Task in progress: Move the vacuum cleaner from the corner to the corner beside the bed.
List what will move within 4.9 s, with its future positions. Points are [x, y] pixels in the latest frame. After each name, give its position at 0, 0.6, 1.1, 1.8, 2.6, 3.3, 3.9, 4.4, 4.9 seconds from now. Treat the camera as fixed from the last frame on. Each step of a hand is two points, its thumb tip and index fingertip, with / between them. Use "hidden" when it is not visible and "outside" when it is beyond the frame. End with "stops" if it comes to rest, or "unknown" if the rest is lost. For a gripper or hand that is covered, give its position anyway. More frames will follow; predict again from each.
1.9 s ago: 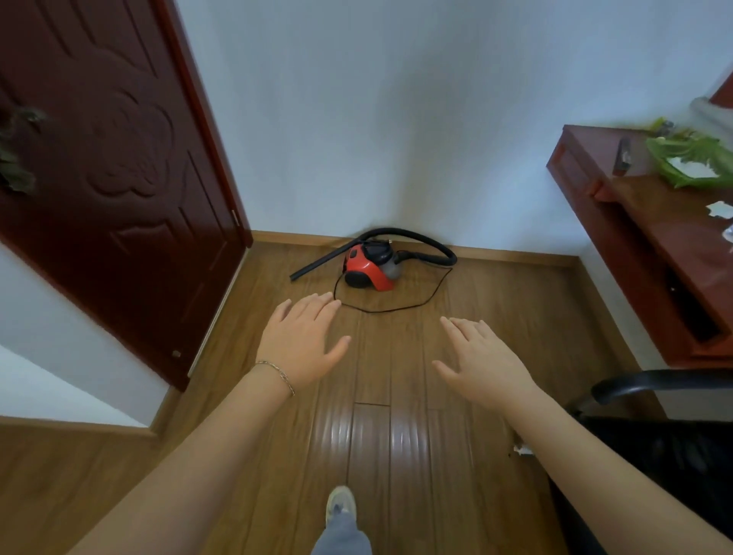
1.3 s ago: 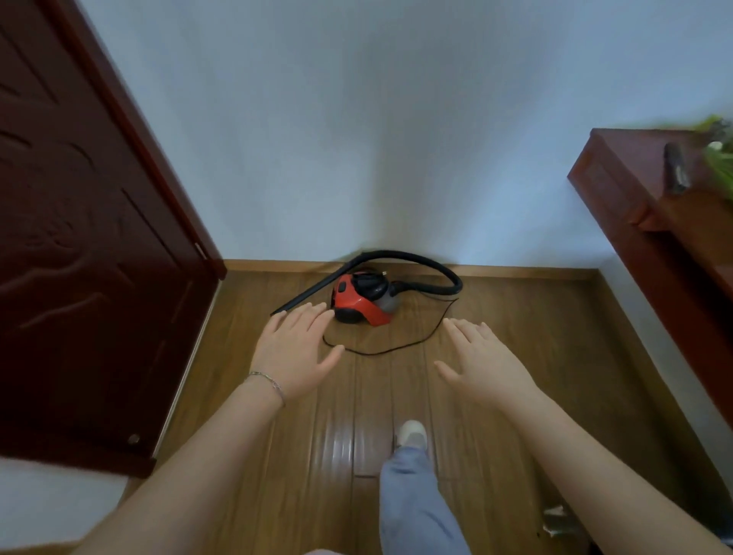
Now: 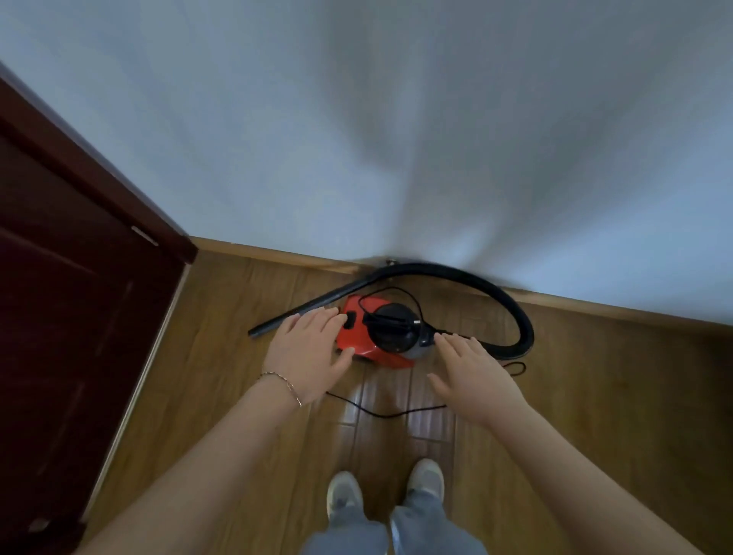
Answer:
red and black vacuum cleaner: [383, 332] [383, 332] [375, 329] [367, 340] [367, 341] [344, 347] [192, 439] outside hidden
black vacuum wand with hose: [315, 303] [315, 303] [315, 303] [312, 304] [318, 296] [300, 287] [77, 339] outside hidden
black power plug with cord: [403, 326] [396, 323] [393, 322] [397, 341] [398, 340] [368, 361] [237, 511] outside hidden
left hand: [355, 341]/[351, 306] [388, 325]/[385, 335] [384, 317]/[387, 312] [374, 331]/[380, 329] [374, 330]/[379, 328] [341, 341]/[350, 338] [139, 482]/[163, 472] unknown
right hand: [424, 367]/[432, 323] [389, 310]/[389, 299] [388, 316]/[383, 318] [369, 282]/[356, 274] [359, 295]/[358, 284] [359, 308]/[364, 300] [238, 351]/[255, 336] outside unknown

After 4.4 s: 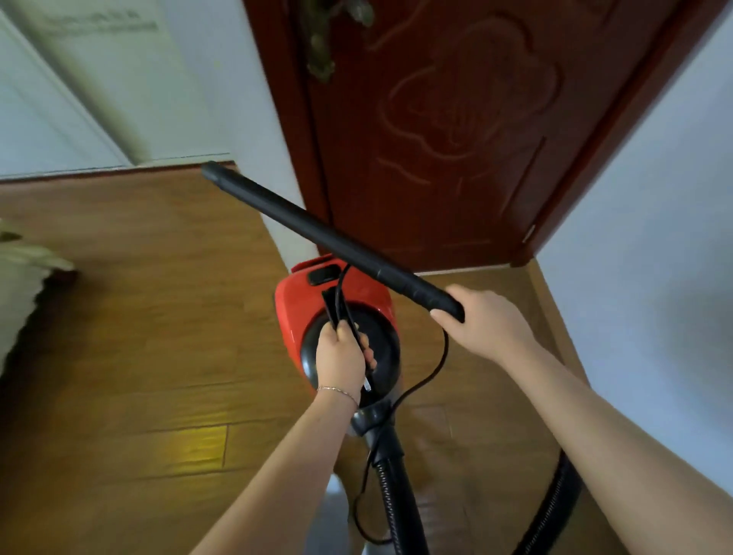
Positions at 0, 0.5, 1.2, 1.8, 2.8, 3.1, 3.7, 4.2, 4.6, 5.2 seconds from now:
red and black vacuum cleaner: [340, 332] [79, 312] outside outside outside outside outside outside outside outside
black vacuum wand with hose: [332, 240] [77, 234] outside outside outside outside outside outside outside outside
black power plug with cord: [364, 375] [106, 337] outside outside outside outside outside outside outside outside
left hand: [343, 323]/[357, 328] [72, 301]/[87, 298] outside outside outside outside outside outside outside outside
right hand: [431, 308]/[440, 308] [150, 253]/[172, 247] outside outside outside outside outside outside outside outside

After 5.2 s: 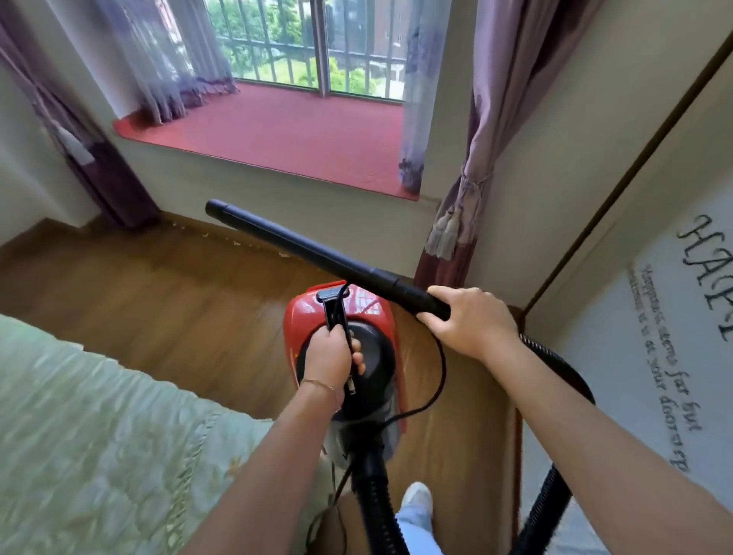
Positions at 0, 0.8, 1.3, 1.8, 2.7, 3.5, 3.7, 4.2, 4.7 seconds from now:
red and black vacuum cleaner: [345, 360] [223, 196] [137, 148] [54, 117] outside outside outside [13, 218] [24, 229]
black vacuum wand with hose: [332, 261] [182, 158] [83, 123] [9, 100] outside outside outside [11, 206] [25, 217]
black power plug with cord: [349, 379] [233, 204] [147, 154] [65, 125] outside outside outside [23, 221] [36, 231]
left hand: [341, 332]/[355, 334] [218, 204]/[226, 197] [131, 161]/[138, 154] [48, 135]/[54, 128] outside outside outside [20, 223]/[25, 221] [30, 232]/[35, 230]
right hand: [418, 310]/[421, 297] [254, 166]/[254, 165] [161, 132]/[161, 133] [80, 108]/[83, 110] outside outside outside [44, 204]/[50, 202] [58, 217]/[63, 215]

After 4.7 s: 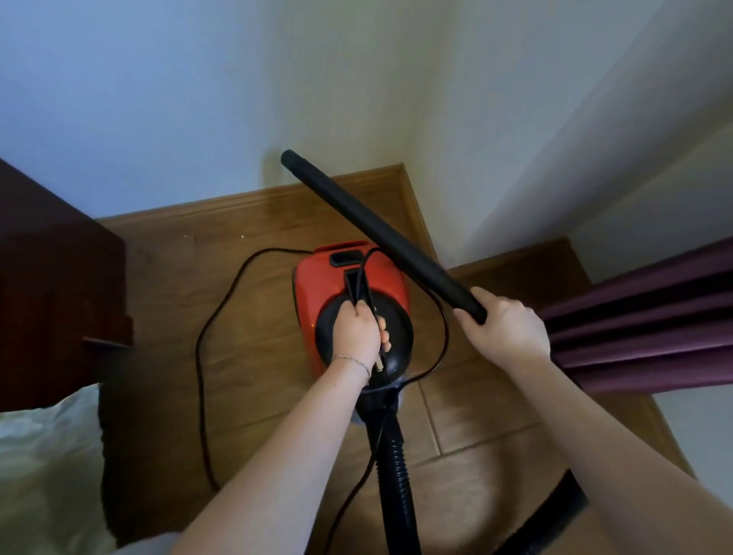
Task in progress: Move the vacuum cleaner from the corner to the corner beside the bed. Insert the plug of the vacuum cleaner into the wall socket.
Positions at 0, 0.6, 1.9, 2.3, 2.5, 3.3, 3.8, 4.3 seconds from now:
black vacuum wand with hose: [386, 238] [390, 241] [399, 277] [366, 232] stops
black power plug with cord: [378, 357] [392, 354] [380, 349] [380, 349] [380, 349] [377, 341] [411, 299] [395, 259]
left hand: [360, 301]/[373, 308] [371, 305]/[384, 309] [349, 285]/[351, 296] [335, 316]/[325, 285] [361, 348]/[358, 317] [362, 360]/[373, 322] [402, 313]/[396, 303] [394, 292]/[395, 303]
right hand: [458, 305]/[469, 290] [453, 306]/[461, 290] [425, 297]/[427, 264] [410, 345]/[406, 309] [397, 374]/[393, 335] [388, 354]/[380, 327] [416, 315]/[413, 292] [396, 277]/[381, 257]

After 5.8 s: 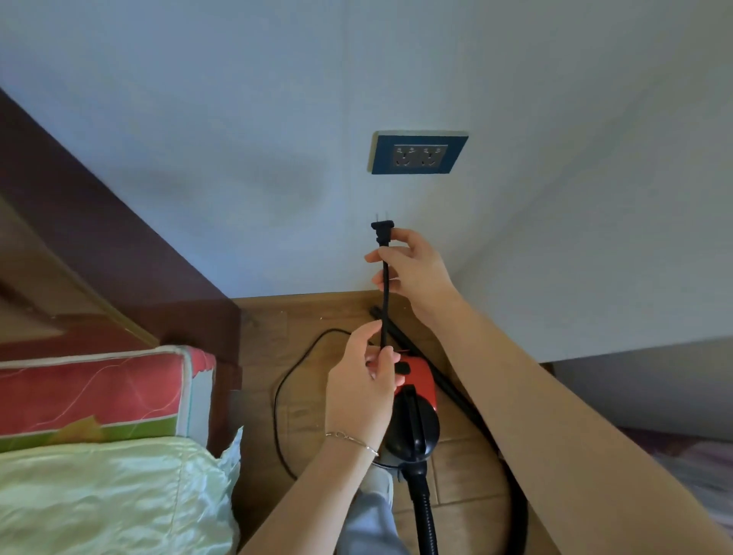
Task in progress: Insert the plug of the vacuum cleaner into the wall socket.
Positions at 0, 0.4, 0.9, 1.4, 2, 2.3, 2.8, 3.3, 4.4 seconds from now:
black power plug with cord: [383, 231] [401, 187] [406, 167] [408, 160] [408, 163] [406, 166] [406, 163] [406, 163] [404, 153]
left hand: [387, 345]/[387, 321] [415, 290]/[414, 269] [413, 271]/[415, 250] [416, 268]/[418, 248] [413, 271]/[417, 248] [401, 271]/[404, 246] [403, 280]/[398, 253] [401, 281]/[401, 254] [405, 272]/[397, 244]
right hand: [381, 249]/[382, 232] [401, 202]/[399, 191] [404, 180]/[404, 174] [404, 168]/[402, 170] [405, 167]/[399, 172] [400, 170]/[391, 182] [401, 166]/[391, 180] [403, 173]/[390, 182] [400, 155]/[390, 166]

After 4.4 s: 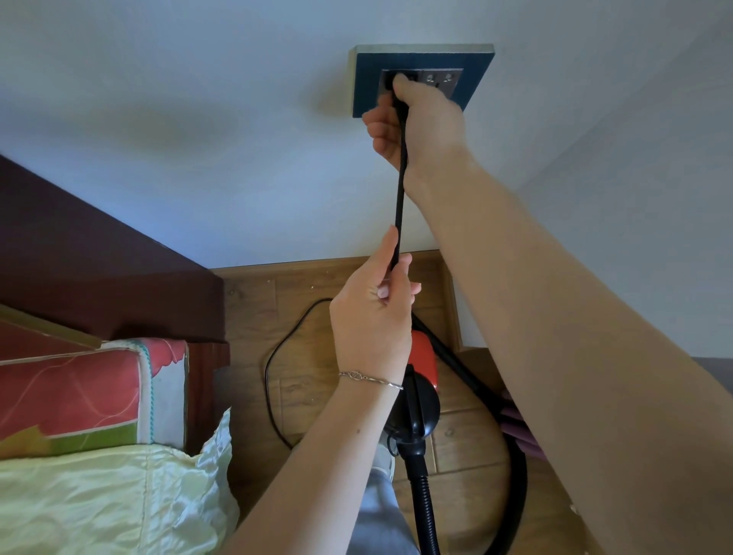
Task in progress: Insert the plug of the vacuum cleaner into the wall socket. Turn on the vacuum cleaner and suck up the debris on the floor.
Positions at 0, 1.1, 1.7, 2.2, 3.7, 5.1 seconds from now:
left hand: [398, 261]/[387, 221] [401, 277]/[390, 236] [423, 381]/[418, 340] [416, 456]/[434, 427] [428, 362]/[430, 350] [410, 355]/[414, 347]
right hand: [393, 87]/[379, 105] [398, 106]/[386, 121] [457, 400]/[465, 371] [462, 511]/[475, 486] [451, 373]/[455, 355] [441, 370]/[446, 362]

